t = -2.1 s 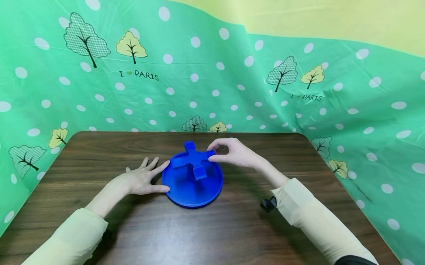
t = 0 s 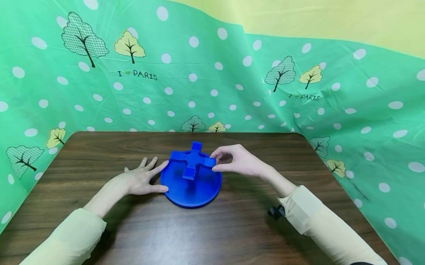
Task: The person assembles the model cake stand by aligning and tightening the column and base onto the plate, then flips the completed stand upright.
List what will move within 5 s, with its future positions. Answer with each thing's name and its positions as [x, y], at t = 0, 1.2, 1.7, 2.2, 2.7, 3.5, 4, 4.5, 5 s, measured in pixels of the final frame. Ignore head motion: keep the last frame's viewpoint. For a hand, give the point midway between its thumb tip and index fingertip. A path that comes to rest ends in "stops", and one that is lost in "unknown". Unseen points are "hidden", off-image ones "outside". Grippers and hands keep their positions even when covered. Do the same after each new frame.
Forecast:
right hand: [218, 165] [211, 152] [217, 162] [218, 162] [224, 162] [225, 173] [226, 176] [229, 176] [233, 171]

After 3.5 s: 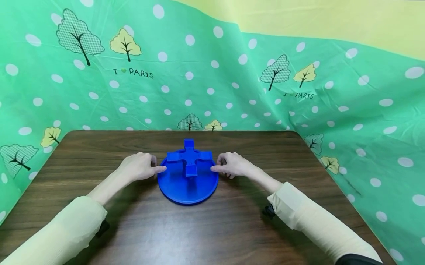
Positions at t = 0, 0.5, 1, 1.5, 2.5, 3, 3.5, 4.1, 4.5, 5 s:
blue cross-shaped base with column: [190, 157] [190, 157] [190, 157] [194, 152] [203, 149] [204, 154] [203, 162] [203, 169] [203, 170] [202, 166]
round blue plate: [188, 178] [188, 178] [189, 178] [192, 174] [199, 153] [200, 145] [202, 139] [203, 136] [203, 137] [203, 140]
left hand: [166, 171] [164, 174] [163, 172] [166, 168] [172, 149] [174, 140] [178, 138] stops
right hand: [221, 170] [223, 174] [225, 173] [229, 168] [233, 152] [236, 144] [237, 142] [239, 142] [241, 143] [237, 141]

